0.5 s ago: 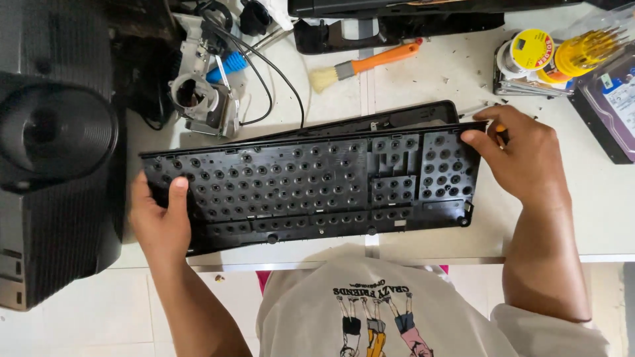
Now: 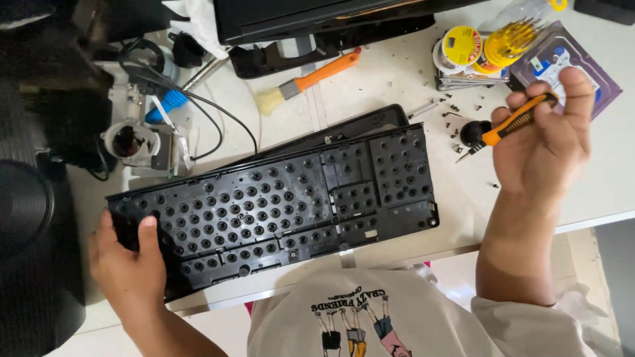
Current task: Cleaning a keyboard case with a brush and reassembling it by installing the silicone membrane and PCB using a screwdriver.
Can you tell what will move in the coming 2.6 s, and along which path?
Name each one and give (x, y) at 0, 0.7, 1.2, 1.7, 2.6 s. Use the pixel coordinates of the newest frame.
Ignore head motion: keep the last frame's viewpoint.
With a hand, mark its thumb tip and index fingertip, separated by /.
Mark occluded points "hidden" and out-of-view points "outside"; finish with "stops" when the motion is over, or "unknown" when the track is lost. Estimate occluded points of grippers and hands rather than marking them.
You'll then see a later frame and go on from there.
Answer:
orange and black screwdriver: (516, 120) (387, 196) (399, 172) (460, 132) (577, 57)
small metal screwdriver bit: (463, 157) (344, 223) (340, 218) (401, 161) (527, 44)
left hand: (145, 221)/(104, 211) (351, 220)/(357, 206) (340, 220)/(342, 223) (355, 232)/(342, 237) (353, 208)/(350, 192)
right hand: (538, 111)/(566, 80) (402, 200)/(411, 190) (416, 167)/(419, 163) (357, 230)/(348, 220) (548, 38)/(541, 35)

